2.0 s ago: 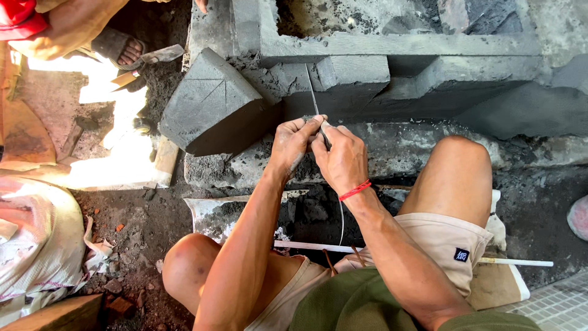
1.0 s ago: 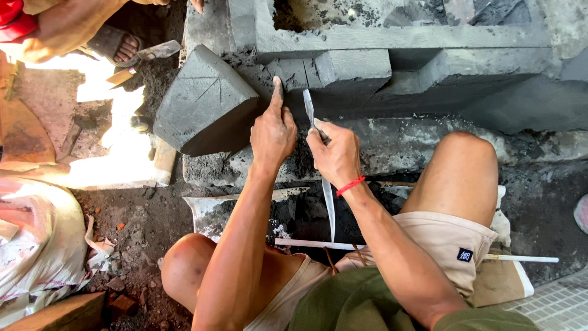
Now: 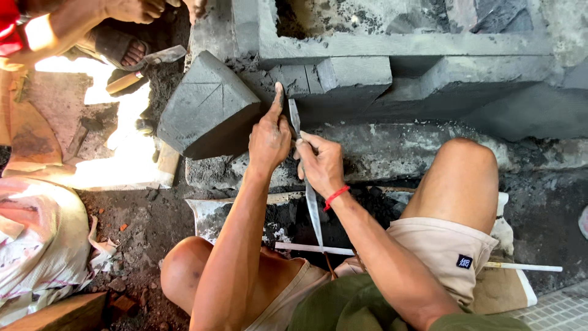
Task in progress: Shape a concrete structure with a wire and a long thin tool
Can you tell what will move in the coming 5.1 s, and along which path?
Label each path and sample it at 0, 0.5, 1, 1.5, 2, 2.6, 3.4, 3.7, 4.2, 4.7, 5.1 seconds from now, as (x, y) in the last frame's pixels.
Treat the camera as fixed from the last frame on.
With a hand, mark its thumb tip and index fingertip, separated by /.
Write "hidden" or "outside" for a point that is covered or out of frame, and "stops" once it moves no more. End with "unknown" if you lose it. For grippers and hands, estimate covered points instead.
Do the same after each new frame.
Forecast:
long thin metal carving blade: (306, 173) (306, 173) (374, 129) (367, 4) (366, 4) (378, 4) outside outside (361, 3) outside (421, 22)
left hand: (281, 120)/(279, 85) (281, 121)/(278, 82) (313, 171)/(305, 152) (309, 172)/(301, 149) (312, 176)/(305, 155) (311, 176)/(304, 158) (310, 178)/(301, 162) (316, 183)/(303, 181) (314, 180)/(302, 176) (312, 179)/(299, 171) (324, 147)/(315, 154)
right hand: (299, 143)/(297, 132) (299, 144)/(295, 134) (367, 136)/(366, 136) (319, 32)/(340, 38) (319, 33)/(336, 41) (324, 40)/(342, 45) (329, 35)/(358, 39) (334, 30)/(355, 37) (301, 51)/(327, 49) (318, 43)/(329, 41) (369, 37)/(385, 37)

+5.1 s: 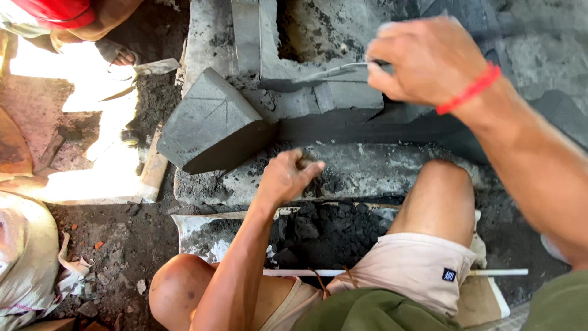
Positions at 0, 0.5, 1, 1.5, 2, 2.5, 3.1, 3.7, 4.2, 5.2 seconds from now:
long thin metal carving blade: (418, 55) (350, 211) (318, 175) (305, 175) (299, 178) (299, 181) (379, 146) (364, 39) (364, 46) (345, 170)
left hand: (323, 164)/(312, 170) (277, 119)/(298, 131) (308, 142)/(306, 146) (300, 134)/(298, 137) (288, 136)/(292, 136) (289, 138)/(292, 138) (303, 169)/(301, 167) (307, 174)/(289, 162) (302, 177)/(286, 166) (326, 133)/(324, 154)
right hand: (371, 64)/(385, 66) (338, 190)/(332, 181) (311, 154)/(309, 147) (298, 150)/(297, 143) (294, 150)/(292, 155) (290, 149)/(289, 144) (356, 144)/(357, 157) (327, 61)/(343, 65) (342, 66)/(352, 61) (342, 169)/(332, 171)

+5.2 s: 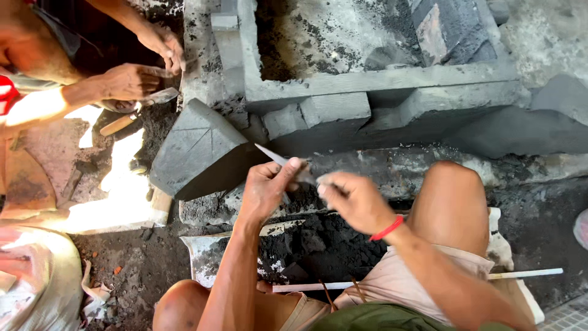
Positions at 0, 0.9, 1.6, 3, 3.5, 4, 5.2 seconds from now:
long thin metal carving blade: (326, 188) (301, 176) (302, 176) (366, 168) (319, 157) (313, 165) hidden
left hand: (302, 155)/(304, 174) (231, 106)/(227, 118) (252, 113)/(245, 125) (342, 133)/(332, 159) (312, 132)/(285, 147) (282, 133)/(281, 156) unknown
right hand: (323, 188)/(314, 190) (292, 166)/(290, 161) (290, 169)/(287, 165) unknown

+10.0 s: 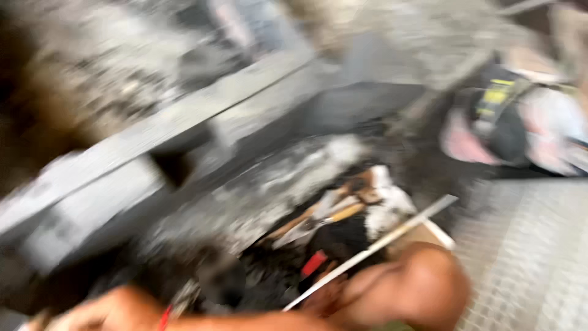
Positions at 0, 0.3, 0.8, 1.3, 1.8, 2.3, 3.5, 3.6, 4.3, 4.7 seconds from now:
right hand: (82, 307)/(80, 300) (53, 330)/(39, 324) outside/(23, 330) outside (46, 329)/(30, 319) outside (57, 320)/(41, 312) (62, 315)/(45, 308) outside outside

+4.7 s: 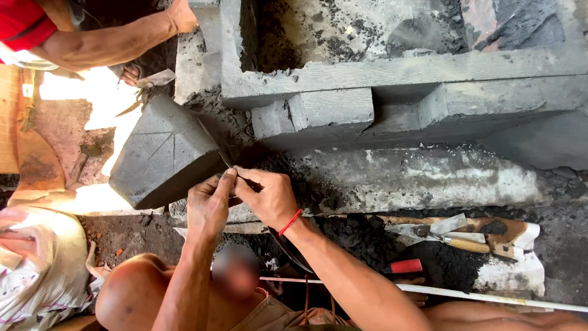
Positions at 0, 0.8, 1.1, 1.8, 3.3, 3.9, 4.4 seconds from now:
long thin metal carving blade: (253, 200) (300, 244) (257, 207) (264, 194) (274, 200) (274, 204) (311, 238)
left hand: (230, 168)/(240, 186) (250, 162)/(261, 186) (239, 171)/(249, 187) (246, 156)/(254, 174) (200, 96)/(200, 103) (209, 101)/(203, 106) (205, 116)/(210, 136)
right hand: (233, 177)/(233, 165) (288, 234)/(286, 222) (248, 195)/(243, 182) (244, 172)/(242, 165) (252, 166)/(250, 153) (253, 171)/(251, 158) (304, 236)/(307, 225)

